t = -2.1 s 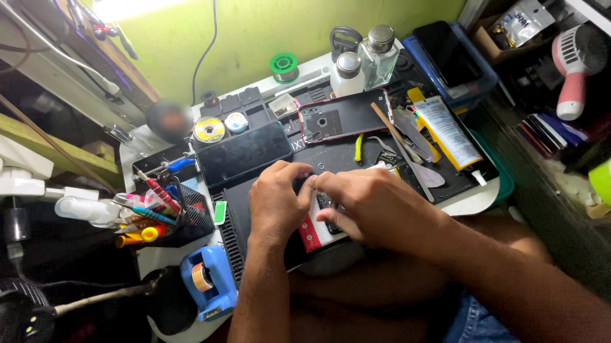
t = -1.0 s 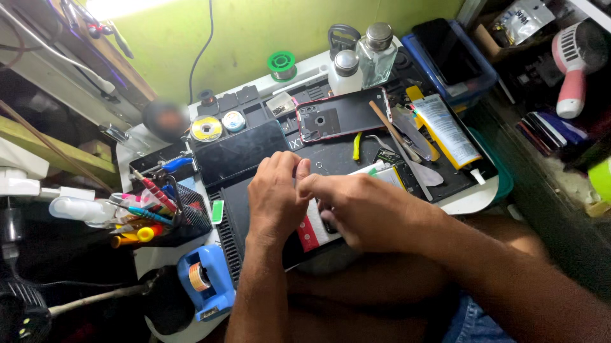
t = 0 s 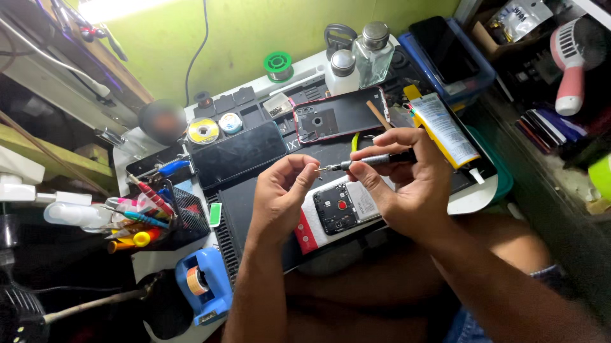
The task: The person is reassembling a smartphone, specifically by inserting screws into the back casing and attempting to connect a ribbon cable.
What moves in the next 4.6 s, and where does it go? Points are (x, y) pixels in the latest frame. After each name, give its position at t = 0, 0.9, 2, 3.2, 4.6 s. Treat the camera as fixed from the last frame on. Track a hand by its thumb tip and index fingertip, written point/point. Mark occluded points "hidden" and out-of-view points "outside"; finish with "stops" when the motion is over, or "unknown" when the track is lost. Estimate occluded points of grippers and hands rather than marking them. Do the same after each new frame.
black and silver precision screwdriver: (372, 160) (374, 161) (352, 208) (351, 210) (409, 175)
left hand: (313, 164)/(319, 164) (318, 164)/(323, 159) (305, 168)/(301, 154) (313, 177)/(314, 178) (307, 154)/(307, 169)
right hand: (352, 166)/(378, 144) (354, 164)/(378, 145) (344, 217)/(335, 198) (343, 220)/(335, 211) (399, 182)/(393, 149)

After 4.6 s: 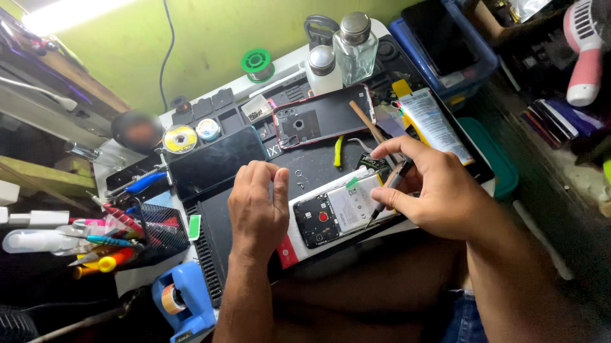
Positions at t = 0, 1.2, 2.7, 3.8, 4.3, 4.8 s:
black and silver precision screwdriver: (391, 186) (379, 174) (381, 179) (384, 175) (380, 170) (367, 176)
opened smartphone with exposed battery: (340, 209) (322, 229) stops
left hand: (281, 169)/(283, 183) (321, 192)/(320, 193) (336, 197)/(336, 200) (343, 200)/(343, 197) (347, 208)/(350, 205) (293, 187)/(304, 173)
right hand: (380, 194)/(374, 158) (365, 185)/(367, 153) (365, 187)/(373, 154) (367, 182)/(377, 138) (365, 175)/(368, 144) (357, 181)/(343, 163)

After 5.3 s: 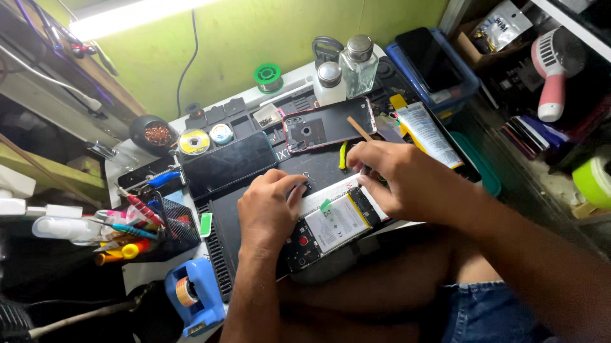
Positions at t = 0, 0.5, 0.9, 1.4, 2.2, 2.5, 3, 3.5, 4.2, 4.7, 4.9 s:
black and silver precision screwdriver: (368, 171) (367, 177) (366, 170) (370, 167) (384, 169) (385, 170) (383, 174) (380, 178) (382, 175) (384, 177) (388, 181)
left hand: (299, 188)/(304, 180) (300, 183)/(304, 185) (285, 168)/(288, 177) (340, 188)/(337, 186) (351, 191)/(342, 191) (352, 193)/(345, 192) (354, 199)/(344, 197) (355, 204)/(345, 202) (352, 200)/(345, 199) (364, 236)/(344, 192) (355, 240)/(343, 196)
right hand: (357, 174)/(353, 163) (352, 180)/(349, 169) (356, 176)/(354, 161) (362, 176)/(361, 164) (371, 170)/(375, 152) (372, 171)/(374, 154) (366, 182)/(362, 160) (365, 188)/(357, 170) (368, 187)/(360, 162) (374, 184)/(369, 161) (378, 187)/(371, 162)

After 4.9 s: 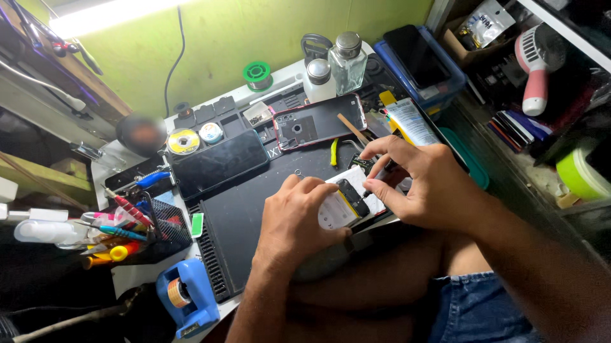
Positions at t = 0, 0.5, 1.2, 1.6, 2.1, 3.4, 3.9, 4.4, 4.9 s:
black and silver precision screwdriver: (379, 176) (380, 183) (375, 191) (372, 188) (374, 189) (374, 187) (370, 189) (378, 175) (377, 175)
left hand: (348, 236)/(335, 193) (343, 230)/(330, 193) (287, 182)/(289, 173) (294, 182)/(292, 177) (299, 186)/(303, 186) (319, 181)/(320, 181) (336, 189)/(328, 189) (341, 192)/(335, 191) (347, 199)/(340, 189)
right hand: (369, 182)/(361, 157) (371, 191)/(361, 168) (363, 196)/(360, 179) (367, 197)/(359, 183) (360, 196)/(353, 181) (362, 194)/(363, 178) (361, 196)/(364, 187) (361, 182)/(368, 162) (363, 180)/(363, 157)

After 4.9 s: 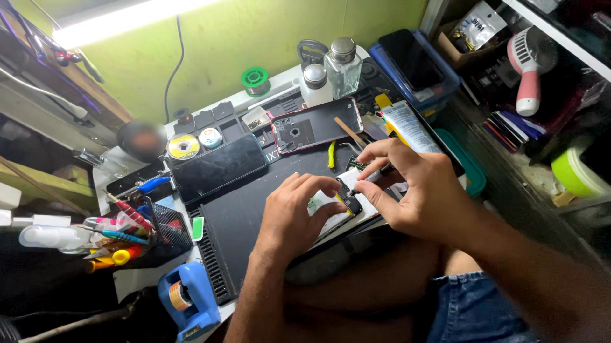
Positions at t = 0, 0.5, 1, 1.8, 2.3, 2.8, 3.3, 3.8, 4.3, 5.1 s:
black and silver precision screwdriver: (373, 177) (371, 188) (369, 191) (365, 197) (363, 198) (362, 197) (366, 187) (372, 175) (378, 162) (377, 166)
left hand: (345, 201)/(338, 192) (307, 184)/(302, 179) (287, 178)/(287, 173) (294, 186)/(294, 183) (287, 186)/(288, 182) (288, 183)/(287, 186) (314, 179)/(316, 184) (323, 183)/(325, 183) (324, 179)/(330, 181) (323, 177)/(328, 190)
right hand: (359, 183)/(359, 160) (362, 196)/(352, 172) (362, 197)/(352, 178) (353, 204)/(348, 187) (351, 203)/(347, 185) (353, 202)/(346, 181) (352, 199)/(353, 184) (354, 198)/(353, 183) (358, 171)/(372, 148) (356, 172)/(375, 152)

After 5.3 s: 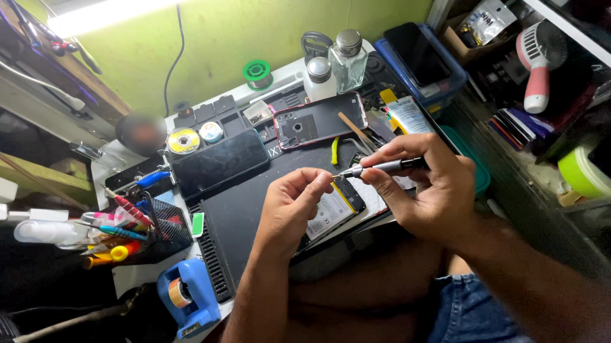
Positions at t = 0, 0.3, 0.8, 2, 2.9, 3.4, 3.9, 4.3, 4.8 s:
black and silver precision screwdriver: (384, 167) (382, 173) (375, 167) (369, 175) (368, 175) (365, 173) (361, 172) (379, 159) (374, 163)
left hand: (325, 174)/(331, 191) (326, 176)/(329, 194) (319, 175)/(320, 161) (293, 182)/(297, 175) (288, 180)/(294, 184) (295, 182)/(299, 185) (285, 170)/(286, 178) (307, 176)/(310, 178) (327, 188)/(324, 193)
right hand: (365, 172)/(381, 155) (363, 181)/(380, 162) (361, 174)/(364, 144) (358, 179)/(349, 164) (357, 181)/(351, 161) (357, 185)/(355, 169) (357, 180)/(349, 162) (357, 162)/(369, 139) (353, 168)/(371, 138)

